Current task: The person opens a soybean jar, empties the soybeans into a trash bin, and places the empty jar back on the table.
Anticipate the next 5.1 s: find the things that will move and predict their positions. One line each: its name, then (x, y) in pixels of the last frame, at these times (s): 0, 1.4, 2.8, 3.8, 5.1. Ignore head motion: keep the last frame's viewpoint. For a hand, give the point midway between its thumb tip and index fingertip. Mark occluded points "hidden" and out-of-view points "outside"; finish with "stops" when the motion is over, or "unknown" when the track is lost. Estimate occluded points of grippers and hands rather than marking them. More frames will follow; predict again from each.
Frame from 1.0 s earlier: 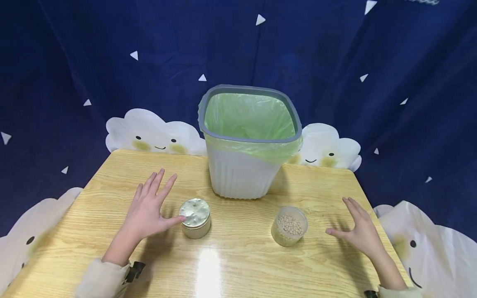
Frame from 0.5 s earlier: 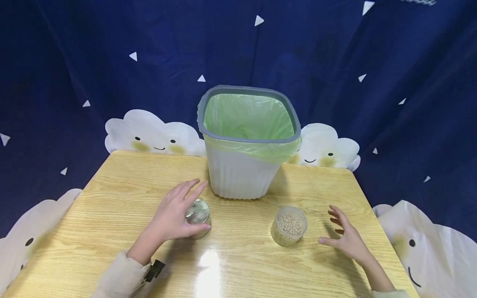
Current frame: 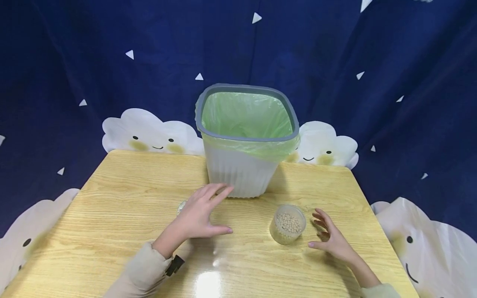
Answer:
clear plastic lid: (290, 220) (290, 220) (279, 220) (275, 217) (275, 225)
left hand: (235, 208) (282, 215) (284, 221) (281, 216) (281, 225)
right hand: (314, 225) (289, 223) (285, 223) (283, 222) (281, 227)

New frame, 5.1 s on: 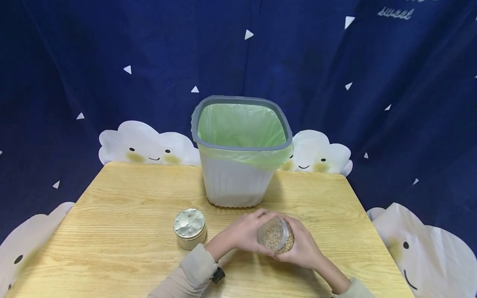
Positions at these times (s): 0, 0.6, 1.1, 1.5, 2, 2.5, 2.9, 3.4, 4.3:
clear plastic soybean jar: (279, 237) (280, 236) (281, 235) (287, 234) (294, 232) (295, 232) (297, 231) (298, 230) (301, 229)
clear plastic lid: (272, 233) (273, 233) (271, 230) (258, 227) (249, 231) (246, 238) stops
left hand: (278, 233) (278, 235) (277, 226) (264, 223) (254, 230) (249, 237) (249, 236) (252, 226) (234, 196)
right hand: (278, 235) (279, 235) (279, 234) (288, 233) (295, 233) (297, 233) (299, 232) stops

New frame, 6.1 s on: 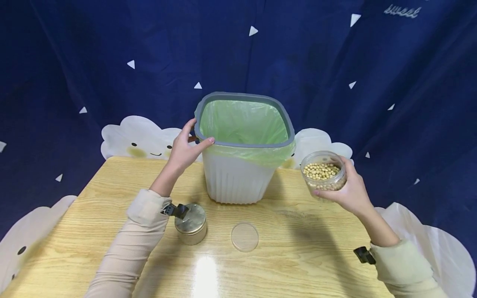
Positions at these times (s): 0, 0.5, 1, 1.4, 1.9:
clear plastic soybean jar: (323, 174) (329, 144) (320, 120) (305, 108) (289, 106)
right hand: (325, 174) (330, 144) (321, 119) (307, 107) (292, 108)

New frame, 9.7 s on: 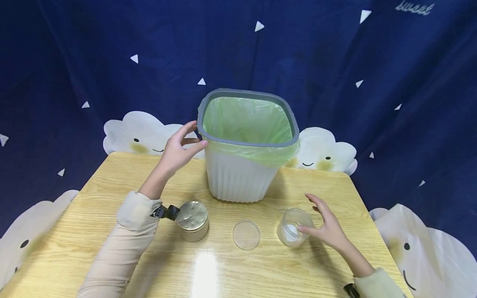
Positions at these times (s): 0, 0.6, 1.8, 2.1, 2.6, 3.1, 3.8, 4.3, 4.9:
jar with gold lid: (194, 230) (194, 230) (194, 230) (194, 230) (194, 229) (194, 227) (200, 228) (204, 227) (205, 222)
left hand: (204, 132) (193, 161) (178, 203) (175, 207) (171, 209) (174, 207) (195, 214) (202, 223) (204, 217)
right hand: (305, 211) (277, 208) (226, 218) (214, 219) (198, 222) (193, 221) (198, 226) (201, 225) (201, 222)

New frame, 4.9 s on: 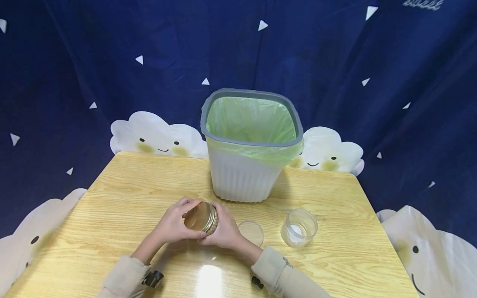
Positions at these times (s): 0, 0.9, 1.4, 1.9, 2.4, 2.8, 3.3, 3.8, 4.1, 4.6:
jar with gold lid: (208, 221) (211, 223) (213, 218) (214, 219) (216, 221) (219, 223) stops
gold metal lid: (199, 218) (203, 220) (205, 213) (207, 214) (209, 218) (210, 220) (210, 223) (211, 220) (212, 224) (211, 220)
left hand: (208, 216) (208, 220) (214, 214) (214, 216) (209, 218) (215, 221) stops
right hand: (204, 222) (206, 220) (209, 216) (208, 217) (213, 219) (216, 222) stops

